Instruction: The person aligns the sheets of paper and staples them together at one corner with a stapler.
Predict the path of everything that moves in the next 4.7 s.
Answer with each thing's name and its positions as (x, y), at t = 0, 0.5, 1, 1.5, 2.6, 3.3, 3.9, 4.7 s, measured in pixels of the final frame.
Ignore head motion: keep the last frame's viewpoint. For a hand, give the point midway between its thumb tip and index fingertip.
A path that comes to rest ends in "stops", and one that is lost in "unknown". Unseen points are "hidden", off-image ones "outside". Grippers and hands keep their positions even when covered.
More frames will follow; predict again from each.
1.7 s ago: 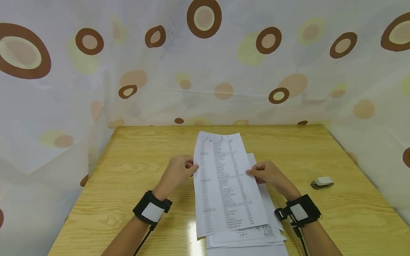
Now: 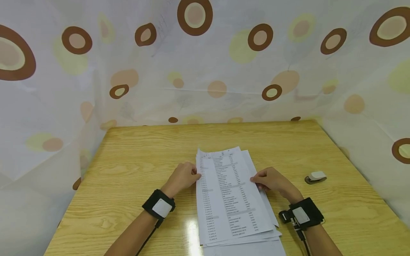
left hand: (205, 175) (204, 177) (204, 176) (201, 165) (207, 181) (205, 183) (204, 165) (203, 153)
right hand: (256, 180) (258, 181) (260, 183) (255, 170) (257, 196) (261, 204) (250, 177) (258, 166)

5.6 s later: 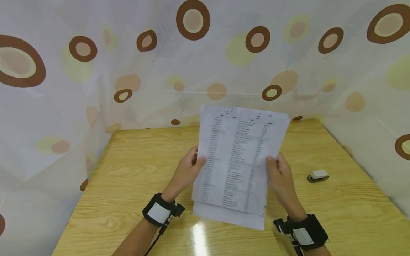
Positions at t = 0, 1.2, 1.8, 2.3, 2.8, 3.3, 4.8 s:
stack of printed paper sheets: (236, 162) (235, 153) (234, 157) (234, 156) (235, 153) (234, 153) (232, 178)
left hand: (209, 150) (210, 154) (205, 150) (208, 152) (208, 151) (209, 155) (210, 168)
right hand: (268, 152) (268, 152) (265, 154) (263, 155) (265, 154) (263, 157) (260, 170)

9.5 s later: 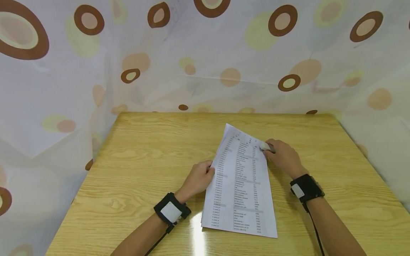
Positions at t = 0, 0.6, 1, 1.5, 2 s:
small white stapler: (267, 147) (262, 148) (261, 149) (260, 149) (256, 149)
right hand: (267, 148) (263, 149) (260, 143) (258, 129) (253, 131)

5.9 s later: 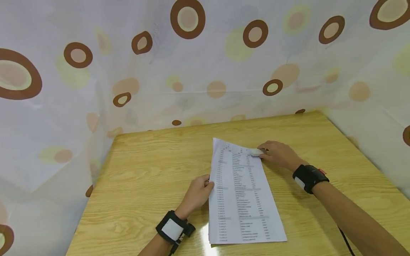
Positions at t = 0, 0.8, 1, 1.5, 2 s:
stack of printed paper sheets: (242, 191) (237, 186) (237, 187) (235, 185) (232, 184)
small white stapler: (258, 153) (273, 153) (279, 152) (292, 154) (293, 154)
left hand: (220, 179) (215, 175) (215, 175) (213, 173) (211, 173)
right hand: (262, 151) (276, 152) (283, 152) (294, 155) (295, 154)

